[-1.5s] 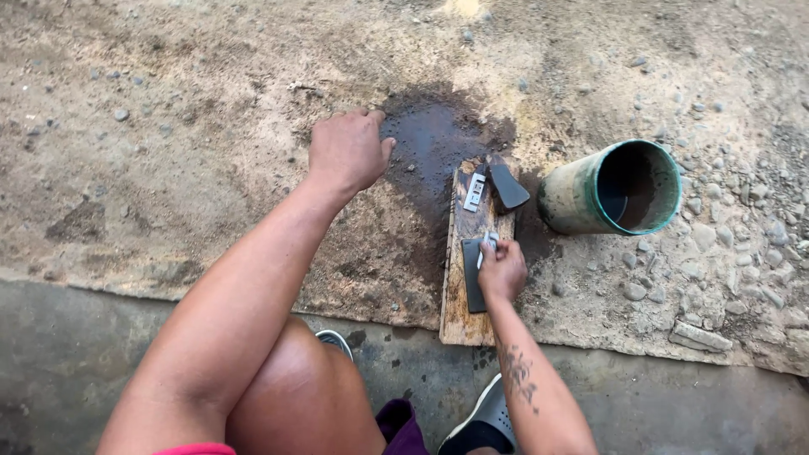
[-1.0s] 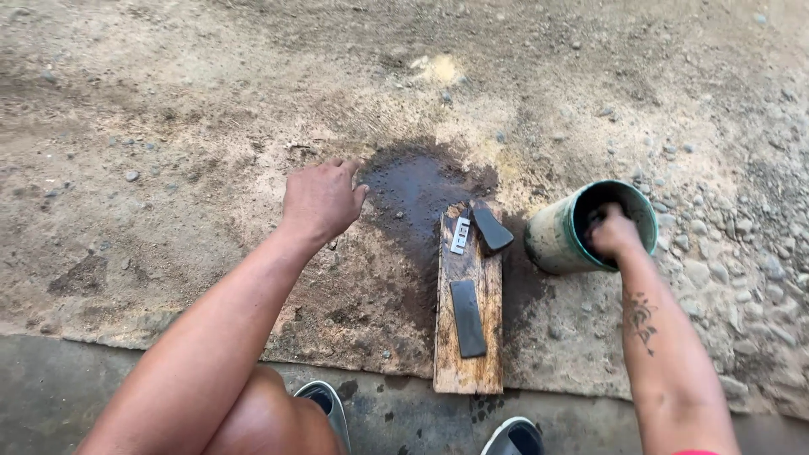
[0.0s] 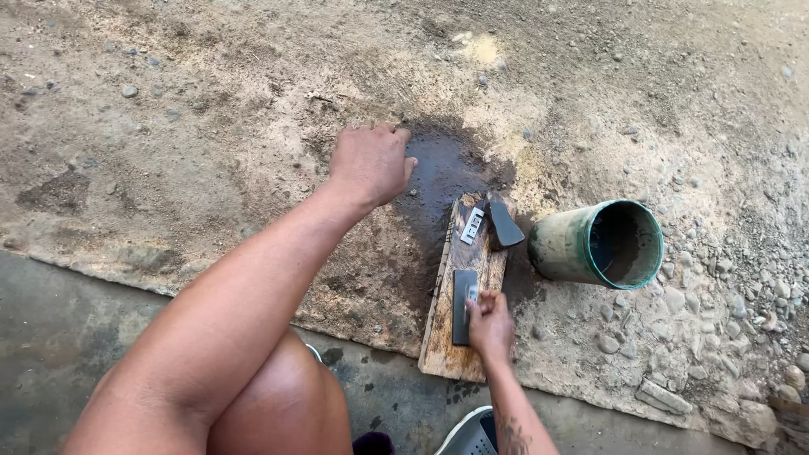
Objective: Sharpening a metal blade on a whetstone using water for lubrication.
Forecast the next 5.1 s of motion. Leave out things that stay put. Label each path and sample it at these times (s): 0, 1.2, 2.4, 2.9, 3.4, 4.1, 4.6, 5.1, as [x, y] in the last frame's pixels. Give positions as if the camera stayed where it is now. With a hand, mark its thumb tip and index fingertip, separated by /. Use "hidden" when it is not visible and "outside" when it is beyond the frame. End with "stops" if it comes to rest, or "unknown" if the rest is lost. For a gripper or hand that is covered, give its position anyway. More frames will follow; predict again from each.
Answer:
small slotted metal blade: [471, 297] [477, 308] [473, 318] [474, 293] [477, 278] [474, 315] stops
left hand: [416, 164]/[394, 146] [422, 167]/[400, 152] [429, 169]/[407, 151] [429, 171]/[405, 155] [430, 175]/[410, 154] [431, 169]/[415, 146] [436, 172]/[417, 148] [437, 173]/[419, 148]
right hand: [470, 300]/[481, 292] [476, 319]/[483, 305] [475, 322]/[473, 320] [472, 298]/[492, 280] [477, 284]/[493, 268] [473, 320]/[490, 297] [469, 324]/[487, 302] [472, 318]/[493, 305]

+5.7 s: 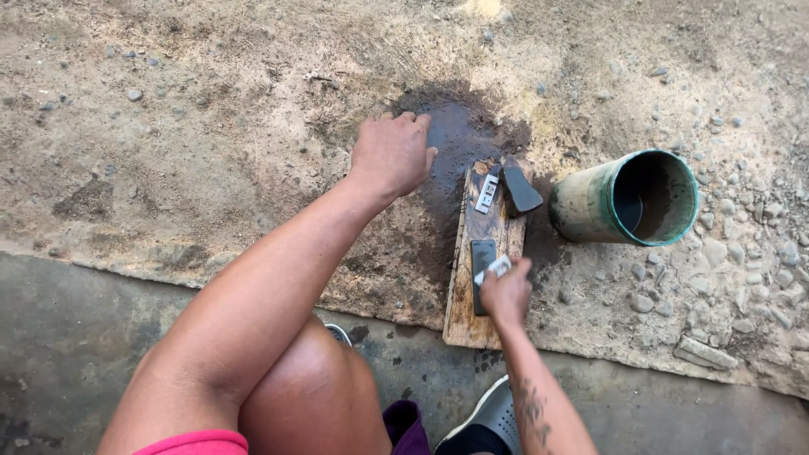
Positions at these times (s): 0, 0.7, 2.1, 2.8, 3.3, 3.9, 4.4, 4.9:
small slotted metal blade: [494, 269] [485, 265] [486, 289] [486, 246] [488, 227] [535, 260] [545, 302] [536, 305]
thin dark sharpening stone: hidden hidden hidden hidden hidden [541, 261] [549, 303] [542, 305]
left hand: [433, 154]/[412, 131] [434, 144]/[410, 130] [431, 168]/[416, 135] [436, 172]/[421, 140] [452, 183]/[439, 147] [535, 312]/[573, 226] [545, 355]/[604, 279] [528, 345]/[599, 290]
right hand: [493, 276]/[511, 261] [489, 270]/[507, 246] [486, 292]/[503, 278] [484, 255]/[499, 243] [495, 230]/[507, 218] [572, 263]/[548, 209] [527, 339]/[518, 259] [520, 331]/[510, 274]

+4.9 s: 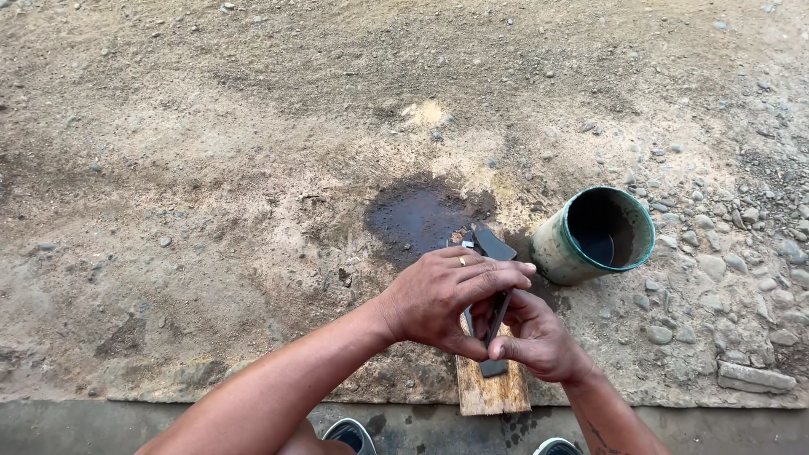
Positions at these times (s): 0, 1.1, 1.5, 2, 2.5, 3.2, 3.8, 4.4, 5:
small slotted metal blade: [494, 320] [497, 330] [497, 332] [496, 333] [496, 334] [504, 365] [509, 366] [513, 367] [515, 339]
thin dark sharpening stone: [499, 318] [502, 328] [518, 312] [513, 310] hidden hidden hidden hidden hidden
left hand: [494, 356]/[521, 282] [500, 370]/[533, 288] [506, 370]/[536, 291] [505, 363]/[532, 289] [499, 337]/[510, 237] [503, 316]/[507, 241] [504, 304]/[510, 234] [483, 268]/[481, 216] [333, 233]/[315, 229]
right hand: [494, 351]/[479, 307] [515, 324]/[489, 309] [536, 308]/[512, 317] [531, 302]/[507, 313] [495, 338]/[512, 310] [505, 361]/[522, 341] [488, 333]/[517, 305] [512, 364]/[526, 347] [517, 341]/[527, 325]

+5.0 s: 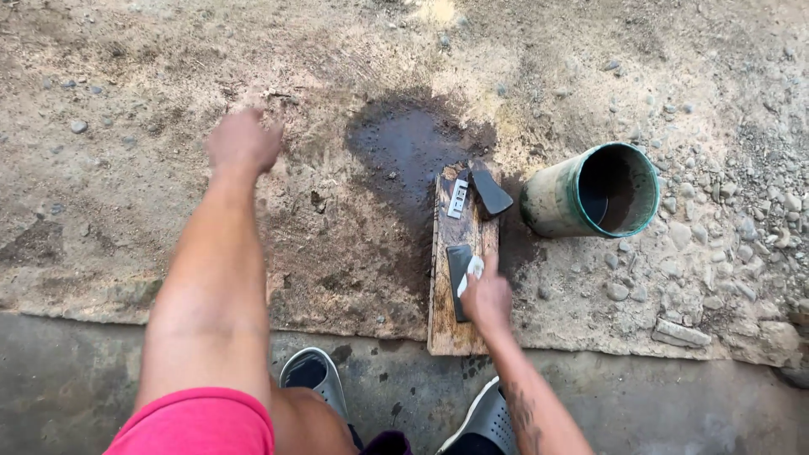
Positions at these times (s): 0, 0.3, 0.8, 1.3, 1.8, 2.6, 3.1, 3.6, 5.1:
small slotted metal blade: [471, 273] [477, 255] [477, 248] [470, 303] [484, 303] [486, 305] [489, 299] [482, 273] [484, 288]
left hand: [286, 128]/[261, 117] [258, 153]/[237, 155] [291, 141]/[273, 158] [297, 130]/[280, 145] [293, 135]/[273, 154] [306, 137]/[287, 154] [309, 139]/[289, 155] [311, 139]/[292, 155] [296, 141]/[285, 155]
right hand: [473, 275]/[485, 261] [475, 263]/[489, 247] [484, 237]/[493, 229] [487, 309]/[486, 302] [483, 308]/[486, 299] [487, 302]/[488, 290] [487, 303]/[497, 295] [479, 278]/[506, 263] [477, 294]/[501, 279]

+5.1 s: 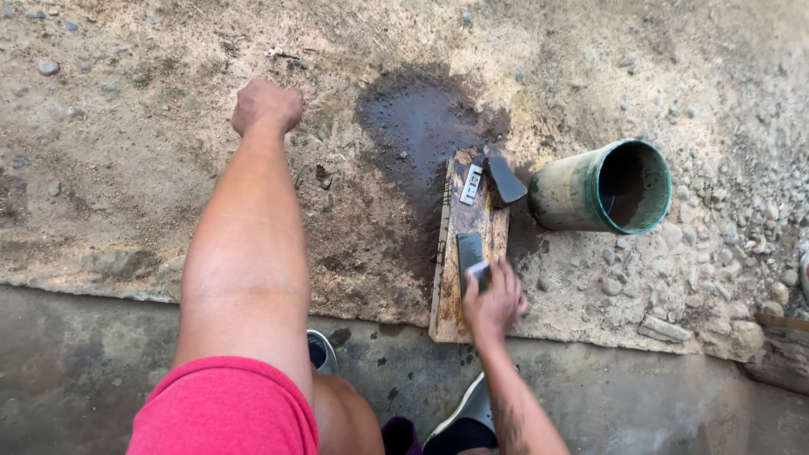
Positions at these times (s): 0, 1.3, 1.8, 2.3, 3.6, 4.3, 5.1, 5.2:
small slotted metal blade: [477, 269] [470, 245] [468, 288] [471, 296] [514, 267] [515, 281] [507, 272] [505, 269]
thin dark sharpening stone: [483, 278] [475, 254] [472, 298] [476, 304] [528, 268] hidden hidden [506, 263]
left hand: [294, 101]/[280, 115] [292, 102]/[291, 104] [296, 100]/[291, 102] [295, 110]/[296, 114] [305, 89]/[297, 84] stops
right hand: [471, 275]/[494, 261] [466, 263]/[486, 248] [460, 301]/[481, 280] [464, 309]/[484, 286] [515, 272]/[513, 256] [541, 267]/[517, 264] [503, 271]/[498, 277] [499, 271]/[495, 273]

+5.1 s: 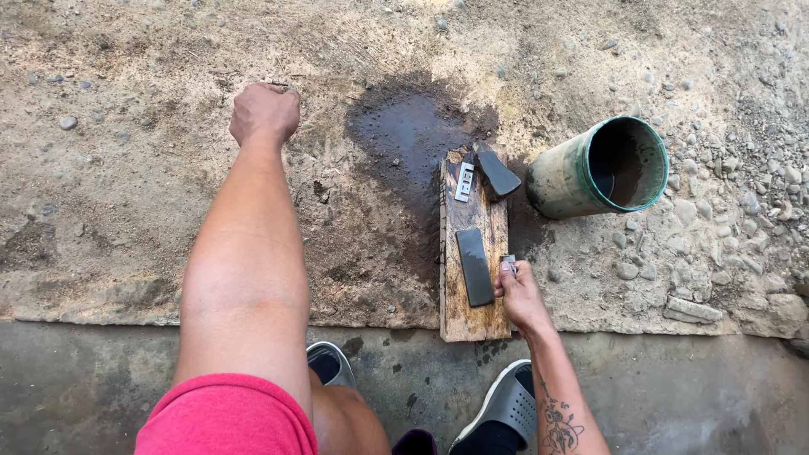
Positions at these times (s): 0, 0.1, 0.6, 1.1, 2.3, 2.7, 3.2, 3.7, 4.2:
small slotted metal blade: [509, 267] [507, 264] [496, 268] [485, 289] [480, 231] [497, 240] [515, 245] [536, 251] hidden
thin dark sharpening stone: hidden [508, 257] hidden hidden hidden hidden hidden [473, 263] [473, 263]
left hand: [289, 104]/[286, 103] [290, 105]/[287, 104] [291, 105]/[290, 104] [293, 103]/[288, 107] [295, 106]/[292, 110] [290, 97]/[284, 107] [289, 97]/[287, 105] [298, 94]/[291, 98] [257, 106]/[247, 111]
right hand: [505, 266]/[501, 273] [502, 266]/[498, 269] [507, 274]/[492, 265] [480, 298]/[507, 271] [479, 241]/[497, 219] [494, 248]/[509, 228] [525, 211]/[521, 223] [513, 251]/[532, 243] [590, 170]/[586, 165]

